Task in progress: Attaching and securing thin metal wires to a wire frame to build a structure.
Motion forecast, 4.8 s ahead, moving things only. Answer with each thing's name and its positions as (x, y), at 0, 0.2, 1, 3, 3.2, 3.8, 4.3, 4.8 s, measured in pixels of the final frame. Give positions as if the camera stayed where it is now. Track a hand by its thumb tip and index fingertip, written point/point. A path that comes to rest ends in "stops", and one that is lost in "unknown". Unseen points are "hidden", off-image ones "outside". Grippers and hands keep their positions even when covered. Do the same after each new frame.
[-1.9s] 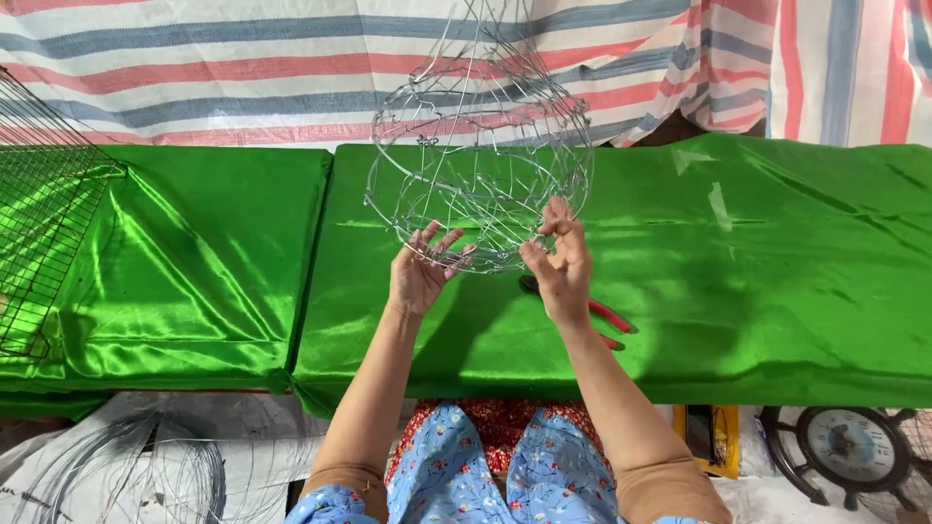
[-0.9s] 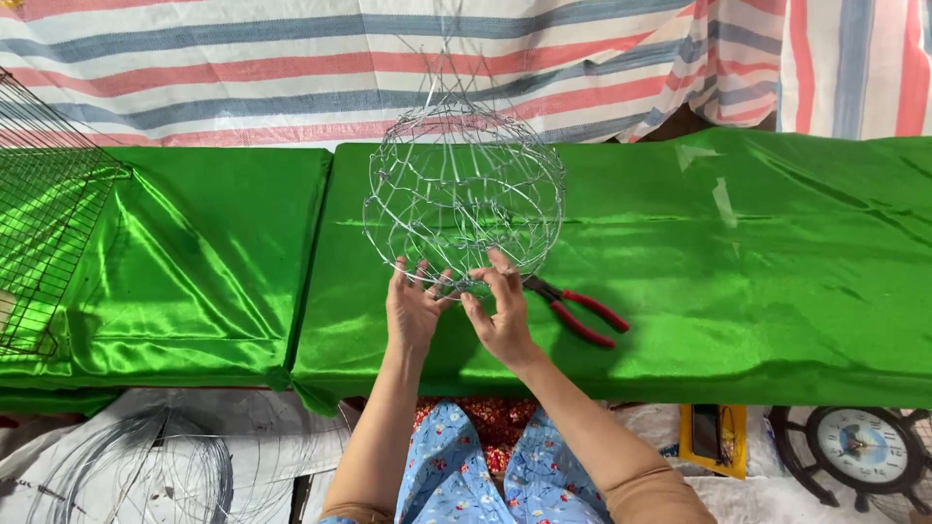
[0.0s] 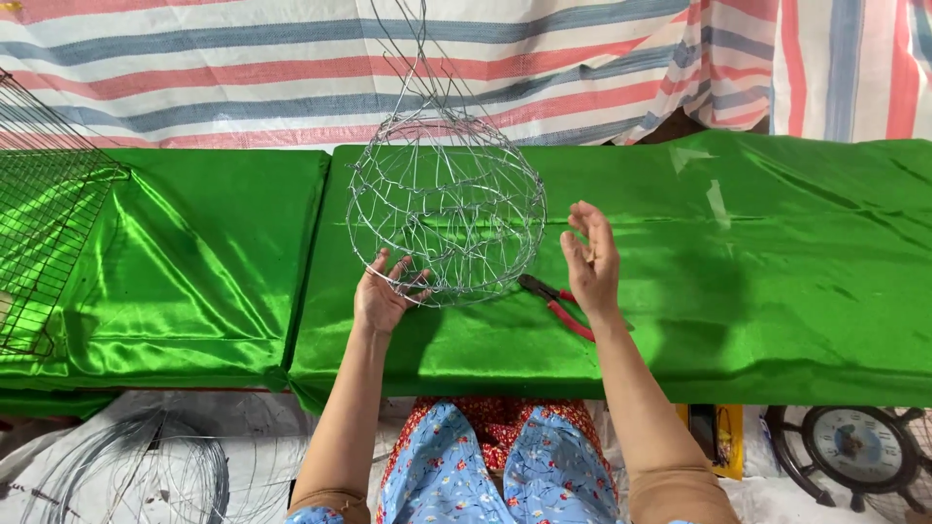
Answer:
round silver wire cage frame: (446, 205) (445, 209) (454, 218) (450, 230) (458, 231) (454, 235) (449, 221) (474, 205)
left hand: (381, 257)/(385, 246) (380, 259)/(389, 247) (386, 262)/(391, 242) (416, 186)/(424, 178) (401, 202)/(391, 171) (359, 284)/(346, 265) (341, 215)/(364, 203) (359, 173)/(394, 178)
right hand: (565, 235)/(578, 206) (562, 236)/(570, 208) (561, 239)/(557, 215) unknown

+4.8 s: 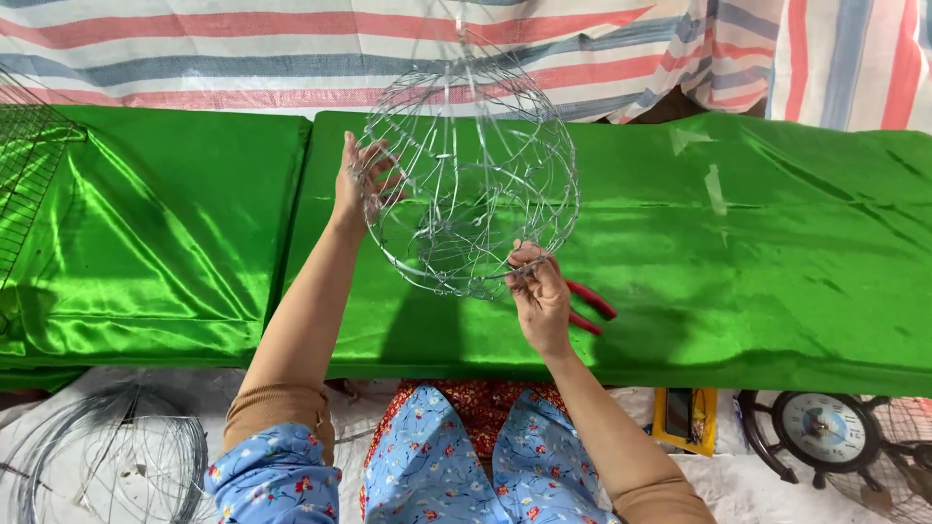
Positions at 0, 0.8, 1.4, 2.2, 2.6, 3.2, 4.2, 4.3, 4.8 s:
round silver wire cage frame: (467, 178) (451, 185) (456, 191) (459, 193) (458, 192) (461, 200) (451, 205) (450, 205) (443, 197)
left hand: (344, 137)/(382, 145) (331, 191)/(337, 170) (464, 215)/(443, 184) (458, 208)/(449, 215) (446, 204)/(440, 208) (444, 219)/(442, 215) (364, 250)/(326, 204) (340, 256)/(314, 222) (341, 251)/(342, 234)
right hand: (505, 275)/(509, 261) (481, 284)/(482, 273) (475, 295)/(474, 286) (476, 302)/(472, 289) (479, 306)/(470, 293) (485, 316)/(478, 312) (546, 256)/(555, 234) (548, 254)/(553, 237) (529, 257)/(535, 229)

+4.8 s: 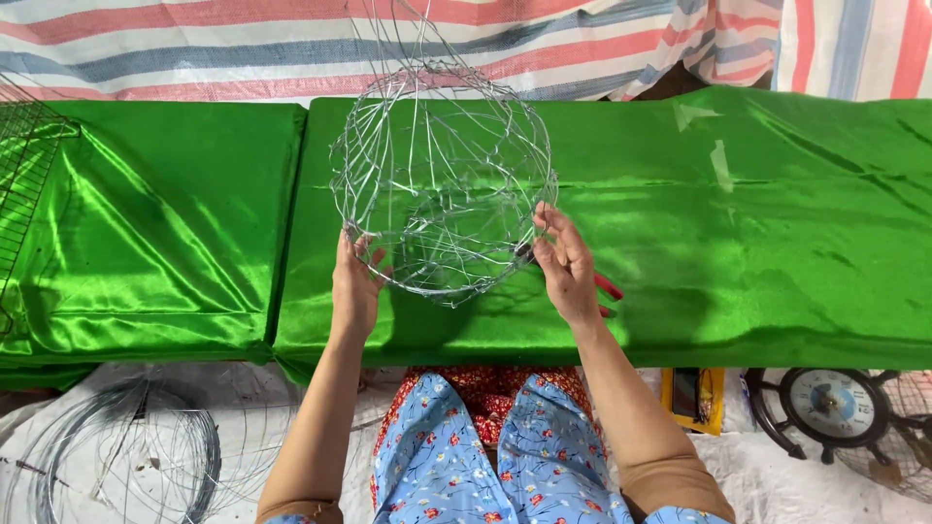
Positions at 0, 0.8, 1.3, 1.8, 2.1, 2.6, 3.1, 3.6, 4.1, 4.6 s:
round silver wire cage frame: (444, 182) (469, 157) (483, 142) (482, 140) (477, 143) (460, 148) (457, 158) (440, 166) stops
left hand: (343, 241)/(344, 224) (346, 197)/(366, 184) (360, 187)/(369, 177) (359, 190)/(368, 173) (352, 190)/(369, 174) (367, 209)/(374, 183) (364, 216)/(373, 195) (360, 227)/(367, 205) (357, 228)/(369, 204) (352, 221)/(373, 205)
right hand: (534, 240)/(539, 211) (527, 227)/(549, 180) (560, 202)/(569, 154) (590, 196)/(565, 151) (573, 201)/(548, 155) (498, 242)/(498, 185) (503, 245)/(505, 223) (491, 244)/(523, 182) (492, 242)/(520, 184) (495, 233)/(499, 220)

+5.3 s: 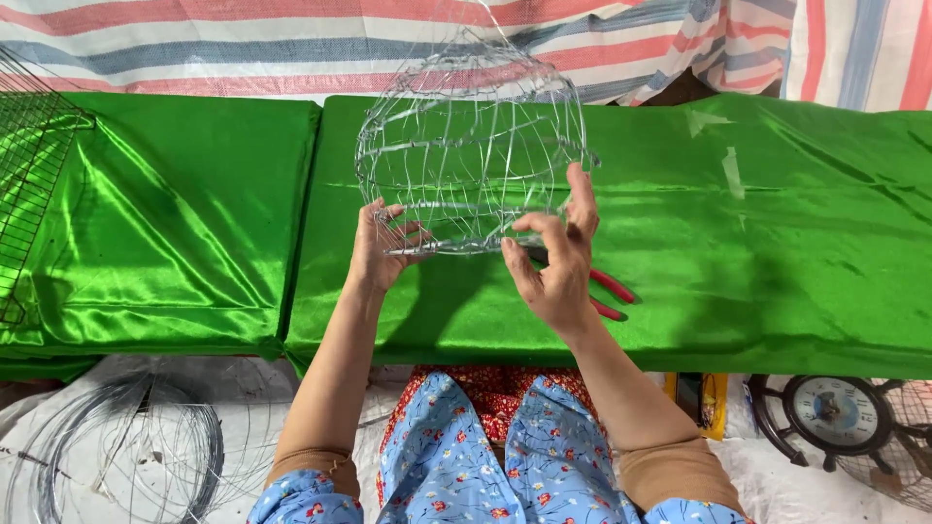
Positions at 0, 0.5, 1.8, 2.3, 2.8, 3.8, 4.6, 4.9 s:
left hand: (374, 203)/(397, 208) (375, 206)/(396, 212) (349, 210)/(338, 201) (485, 215)/(458, 199) (499, 218)/(456, 224) (497, 215)/(452, 224) (502, 217)/(459, 232) (496, 222)/(455, 235)
right hand: (503, 238)/(516, 229) (498, 216)/(532, 206) (512, 220)/(512, 177) (506, 218)/(515, 185) (516, 197)/(527, 170) (525, 238)/(545, 183) (535, 234)/(562, 176) (524, 232)/(544, 179)

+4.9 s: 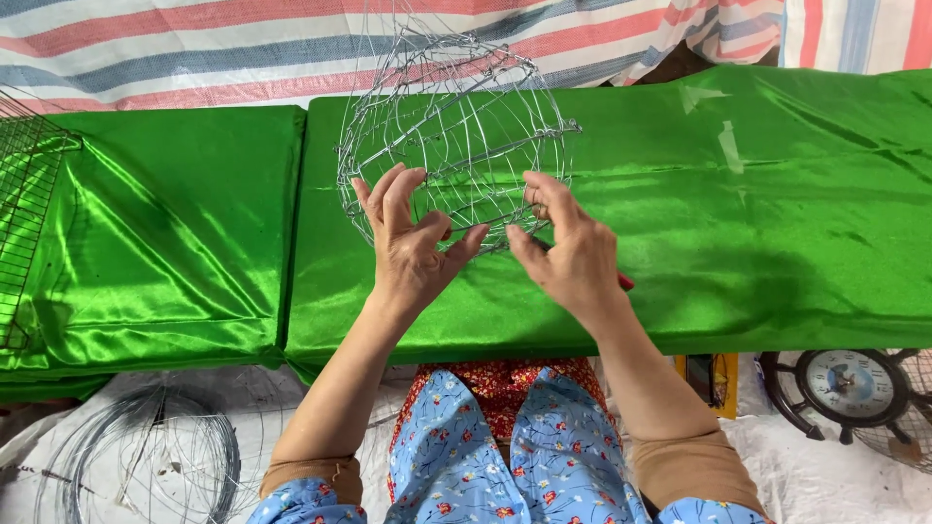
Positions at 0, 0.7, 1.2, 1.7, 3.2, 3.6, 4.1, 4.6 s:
round silver wire cage frame: (454, 146) (461, 161) (452, 159) (459, 191) (456, 189) (453, 189) (452, 183) (450, 173)
left hand: (483, 221)/(442, 236) (491, 253)/(455, 257) (468, 271)/(447, 272) (443, 304)/(433, 297) (463, 297)/(435, 275) (464, 296)/(434, 273) (472, 297)/(444, 287) (466, 288)/(466, 281)
right hand: (513, 229)/(529, 174) (514, 226)/(519, 197) (489, 260)/(498, 267) (489, 310)/(493, 305) (502, 260)/(521, 218) (483, 243)/(509, 180) (483, 251)/(514, 182) (498, 183)/(504, 153)

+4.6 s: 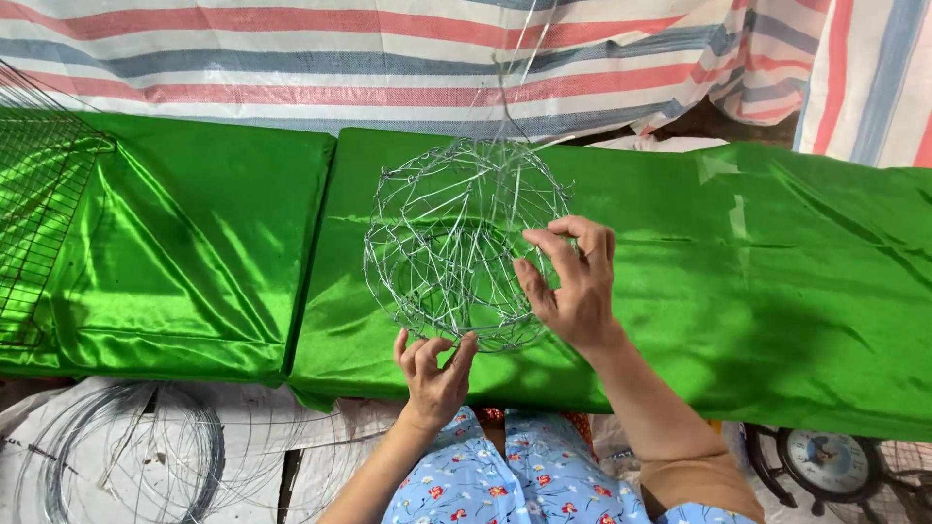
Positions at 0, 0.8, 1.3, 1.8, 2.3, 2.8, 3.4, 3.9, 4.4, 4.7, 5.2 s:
round silver wire cage frame: (470, 242) (473, 242) (481, 236) (475, 228) (471, 229) (454, 222) (403, 185) (398, 182) (410, 174) (416, 165) (415, 151)
left hand: (471, 346)/(472, 340) (466, 345)/(473, 333) (477, 342)/(484, 332) (457, 348)/(467, 334) (363, 266)/(357, 248) (340, 255)/(357, 240) (286, 213)/(324, 203) (273, 208)/(326, 195) (287, 195)/(339, 187) (290, 193)/(338, 186) (281, 190)/(332, 178)
right hand: (515, 263)/(524, 236) (503, 256)/(514, 232) (514, 265)/(535, 250) (510, 235)/(517, 209) (535, 219)/(547, 197) (567, 217)/(533, 200) (549, 194)/(499, 164) (549, 194)/(491, 173) (546, 199)/(479, 175) (565, 176)/(496, 155) (578, 156)/(520, 138)

